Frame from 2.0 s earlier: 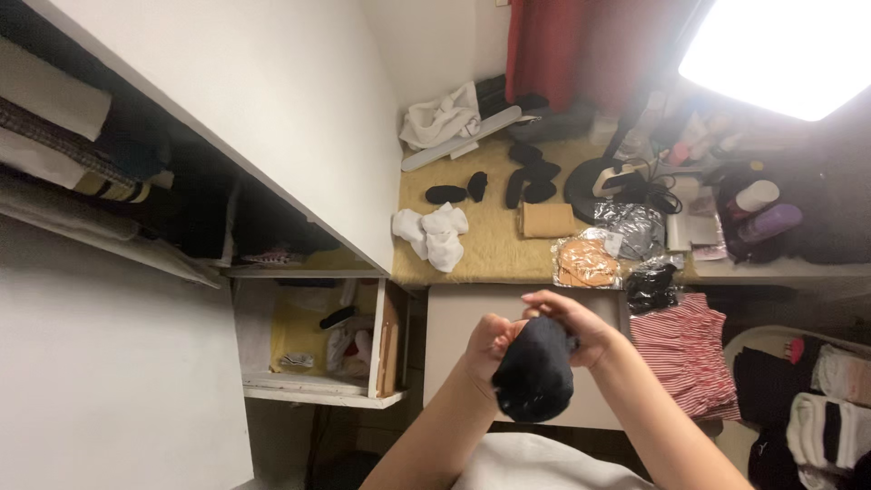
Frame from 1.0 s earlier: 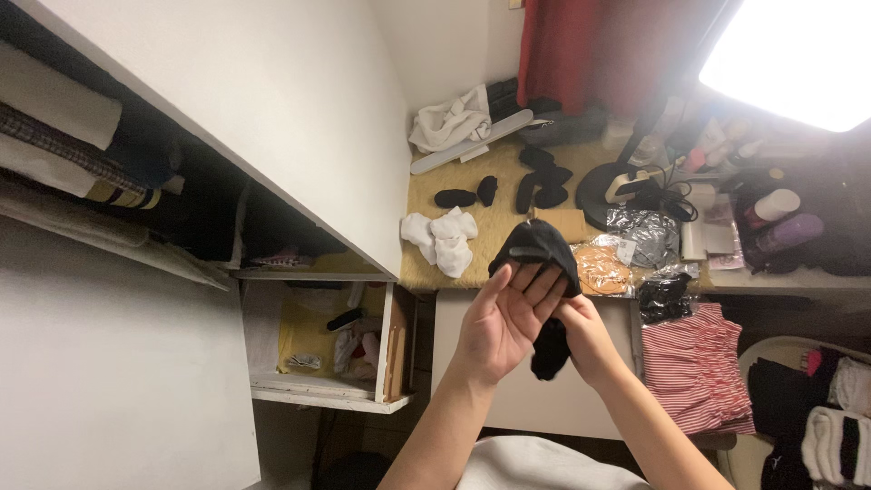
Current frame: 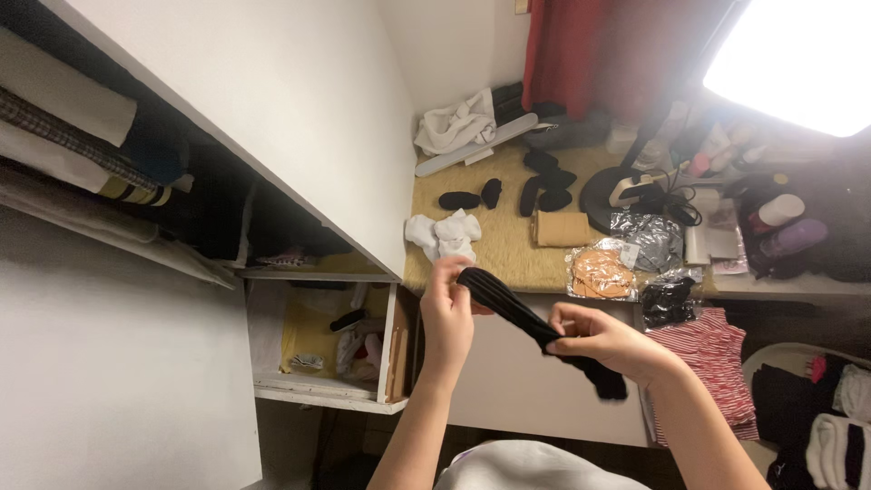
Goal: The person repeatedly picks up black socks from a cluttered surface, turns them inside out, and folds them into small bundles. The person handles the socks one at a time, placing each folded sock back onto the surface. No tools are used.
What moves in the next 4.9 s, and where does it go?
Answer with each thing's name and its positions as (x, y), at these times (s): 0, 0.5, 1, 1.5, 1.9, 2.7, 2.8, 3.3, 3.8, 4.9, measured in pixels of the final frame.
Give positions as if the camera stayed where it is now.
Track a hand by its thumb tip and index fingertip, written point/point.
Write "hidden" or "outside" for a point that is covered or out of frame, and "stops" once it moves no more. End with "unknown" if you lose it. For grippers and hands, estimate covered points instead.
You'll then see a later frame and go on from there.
black ankle sock: (508, 305) (464, 278) (506, 271) (557, 335) (531, 291) (530, 336) stops
black ankle sock: (602, 376) (582, 352) (545, 373) (594, 426) (601, 374) (576, 301) (572, 302) (561, 296) (578, 284) (556, 319)
left hand: (463, 284)/(478, 275) (435, 263)/(464, 267) (475, 273)/(496, 276) (508, 283)/(521, 287) (475, 284)/(484, 277) (535, 306)/(539, 288) (539, 302)/(558, 290) (507, 268)/(537, 243) (524, 298)/(538, 255) (487, 279)/(505, 301)
right hand: (544, 348)/(547, 336) (545, 322)/(558, 337) (557, 287)/(541, 300) (594, 310)/(552, 352) (610, 268)/(554, 284) (602, 283)/(597, 251) (600, 285)/(594, 251) (594, 293)/(568, 295) (637, 277)/(615, 269) (614, 286)/(601, 292)

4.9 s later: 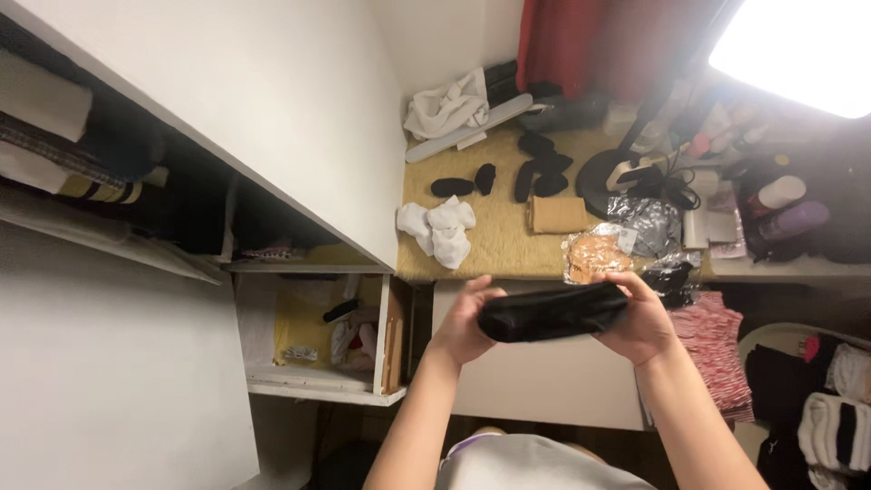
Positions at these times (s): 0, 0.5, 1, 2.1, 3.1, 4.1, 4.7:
black ankle sock: (525, 326) (525, 326) (507, 313) (534, 295) (588, 340) (600, 334) (609, 364)
black ankle sock: (551, 313) (597, 366) (617, 399) (555, 289) (597, 335) (608, 329) (612, 359)
left hand: (479, 274)/(498, 296) (524, 335)/(525, 326) (544, 314)/(530, 320) (464, 295)/(487, 293) (511, 307)/(527, 304) (531, 327)/(555, 338) (537, 324)/(584, 348)
right hand: (610, 277)/(597, 283) (603, 338)/(594, 348) (624, 370)/(613, 377) (594, 255)/(572, 259) (648, 275)/(613, 295) (671, 280)/(651, 292) (623, 275)/(607, 298)

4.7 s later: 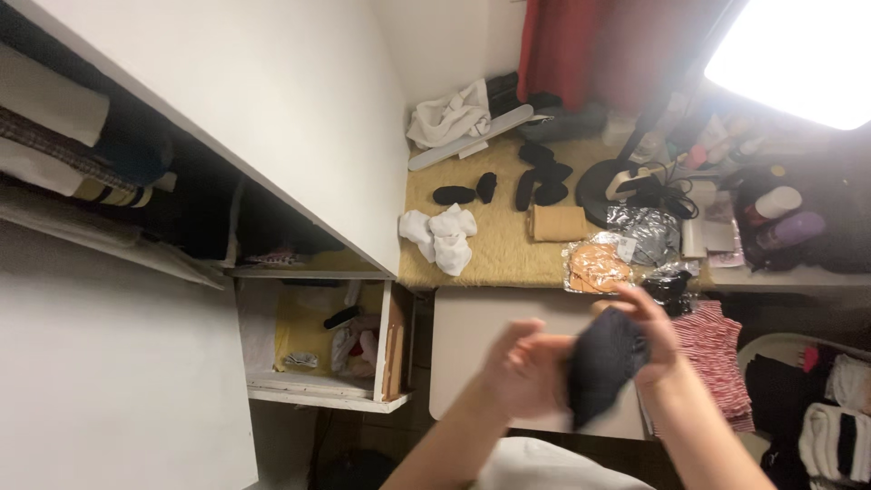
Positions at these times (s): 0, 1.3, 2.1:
black ankle sock: (603, 365) (556, 298) (548, 296)
black ankle sock: (607, 361) (560, 298) (556, 293)
left hand: (533, 326)/(578, 348) (546, 278)/(544, 285) (451, 263)/(495, 261)
right hand: (618, 280)/(602, 302) (570, 286)/(557, 291) (638, 251)/(615, 252)

